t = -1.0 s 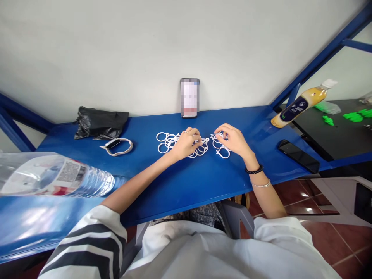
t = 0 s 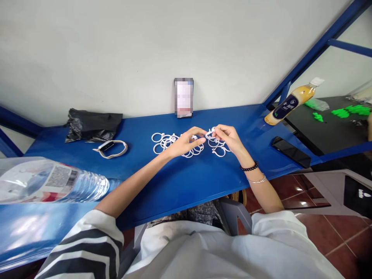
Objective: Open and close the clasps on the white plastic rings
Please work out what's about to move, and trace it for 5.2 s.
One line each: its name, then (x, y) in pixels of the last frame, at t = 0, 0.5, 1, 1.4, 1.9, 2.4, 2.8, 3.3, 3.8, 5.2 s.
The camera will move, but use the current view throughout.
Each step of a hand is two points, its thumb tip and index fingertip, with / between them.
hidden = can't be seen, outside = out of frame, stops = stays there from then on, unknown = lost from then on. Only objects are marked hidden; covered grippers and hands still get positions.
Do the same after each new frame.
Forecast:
white plastic ring: hidden (200, 145) (208, 143) (212, 137) (215, 137) hidden hidden hidden hidden hidden
white plastic ring: hidden hidden hidden hidden hidden (198, 148) (203, 148) (215, 132) hidden hidden
white plastic ring: hidden hidden hidden hidden hidden hidden hidden hidden (188, 135) (215, 132)
left hand: (208, 139)/(206, 141) (201, 146)/(198, 150) (208, 146)/(204, 151) (208, 142)/(209, 145) (208, 149)/(203, 146) (197, 144)/(194, 150) (199, 149)/(189, 157) (190, 134)/(191, 131) (188, 136)/(190, 137) (189, 141)/(192, 139)
right hand: (214, 129)/(213, 138) (210, 134)/(211, 136) (211, 137)/(211, 146) (216, 127)/(219, 139) (214, 130)/(216, 137) (201, 141)/(201, 152) (205, 141)/(211, 152) (214, 127)/(215, 136) (207, 134)/(206, 138) (215, 128)/(216, 135)

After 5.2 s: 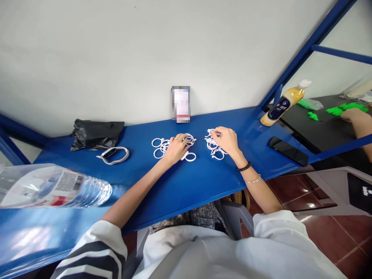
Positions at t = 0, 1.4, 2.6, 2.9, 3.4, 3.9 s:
white plastic ring: hidden (195, 149) (209, 138) hidden hidden hidden
white plastic ring: hidden hidden (195, 147) (198, 143) (200, 146) (211, 138)
left hand: (188, 144)/(191, 142) (194, 148)/(193, 154) (198, 150)/(196, 152) (202, 142)/(199, 146) (197, 142)/(189, 151) (191, 154)/(187, 148)
right hand: (212, 131)/(213, 138) (197, 147)/(195, 149) (210, 135)/(210, 138) (200, 141)/(200, 145) (203, 142)/(207, 149) (209, 132)/(211, 138)

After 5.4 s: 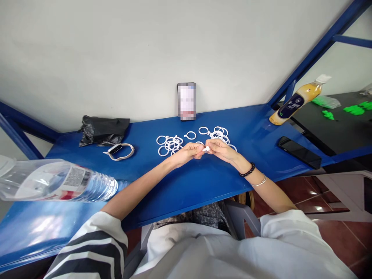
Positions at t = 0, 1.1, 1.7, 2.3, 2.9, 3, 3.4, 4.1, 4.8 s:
white plastic ring: hidden (198, 143) (198, 141) (211, 142) (203, 139) (203, 139) hidden hidden hidden
white plastic ring: (191, 136) (191, 136) (191, 136) (191, 136) (192, 135) (193, 133) (201, 140) (206, 141) (211, 136)
left hand: (205, 145)/(194, 155) (196, 143)/(198, 145) (204, 138)/(200, 140) (208, 140)/(200, 150) (194, 136)/(193, 139) (196, 132)/(194, 136) (201, 134)/(199, 136) (208, 137)/(200, 147) (189, 135)/(188, 134)
right hand: (208, 143)/(212, 151) (205, 140)/(206, 142) (202, 145)/(201, 147) (215, 139)/(216, 146) (208, 140)/(209, 144) (208, 139)/(207, 141) (204, 140)/(203, 141) (208, 138)/(208, 146) (212, 131)/(213, 139)

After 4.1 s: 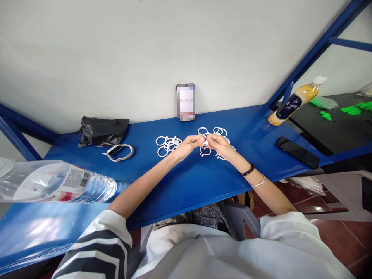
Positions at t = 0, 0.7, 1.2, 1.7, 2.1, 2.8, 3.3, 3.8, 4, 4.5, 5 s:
white plastic ring: (206, 142) (211, 136) hidden hidden hidden hidden hidden hidden hidden hidden hidden
white plastic ring: (161, 140) (161, 140) (177, 141) (200, 143) (201, 147) hidden hidden hidden hidden hidden hidden
white plastic ring: hidden hidden hidden hidden hidden (176, 140) (196, 142) (204, 147) (205, 149) (206, 139) hidden
left hand: (207, 138)/(200, 147) (189, 136)/(188, 134) (170, 141)/(165, 141) (205, 144)/(199, 148) (205, 148)/(197, 158) (181, 137)/(176, 138) (192, 140)/(191, 143) (204, 144)/(198, 152) (204, 146)/(198, 153) (201, 137)/(201, 144) (174, 144)/(174, 145)
right hand: (207, 139)/(208, 146) (211, 131)/(212, 139) (209, 136)/(209, 141) (201, 145)/(201, 149) (204, 145)/(206, 155) (207, 137)/(207, 142) (200, 142)/(198, 142) (206, 145)/(205, 152) (208, 147)/(207, 153) (210, 138)/(207, 145) (206, 140)/(205, 142)

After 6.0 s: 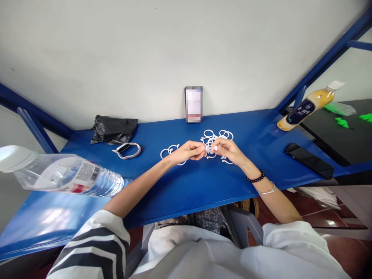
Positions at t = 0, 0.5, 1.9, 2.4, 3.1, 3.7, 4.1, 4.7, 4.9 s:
white plastic ring: hidden (182, 152) (201, 152) (206, 155) hidden hidden hidden hidden hidden
white plastic ring: hidden hidden (164, 154) (164, 154) (164, 154) (177, 146) (198, 158) (205, 157) (204, 149)
left hand: (208, 148)/(201, 157) (186, 151)/(185, 150) (205, 153)/(200, 157) (206, 152)/(198, 160) (179, 141)/(179, 139) (179, 147)/(177, 149) (197, 154)/(196, 155) (200, 155)/(194, 161) (199, 151)/(199, 150)
right hand: (215, 147)/(211, 152) (207, 147)/(209, 146) (202, 151)/(203, 152) (209, 156)/(208, 161) (214, 141)/(214, 144) (213, 140)/(214, 141) (200, 152)/(200, 158) (210, 153)/(213, 158) (208, 147)/(209, 152)

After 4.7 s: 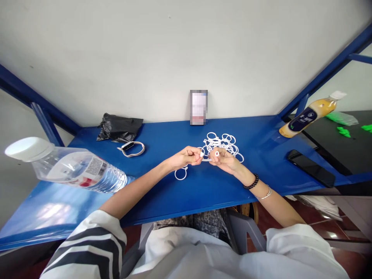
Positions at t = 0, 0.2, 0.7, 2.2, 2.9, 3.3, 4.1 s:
white plastic ring: hidden (184, 161) (184, 161) (188, 157) (198, 153) (207, 148) (210, 141)
left hand: (204, 156)/(198, 161) (202, 153)/(203, 152) (184, 164)/(183, 166) (186, 153)/(185, 155) (199, 149)/(196, 154) (205, 147)/(195, 149) (206, 141)/(206, 139)
right hand: (214, 155)/(216, 160) (212, 149)/(212, 154) (218, 144)/(218, 146) (192, 152)/(193, 155) (198, 148)/(199, 153) (210, 143)/(212, 147) (210, 141)/(210, 141)

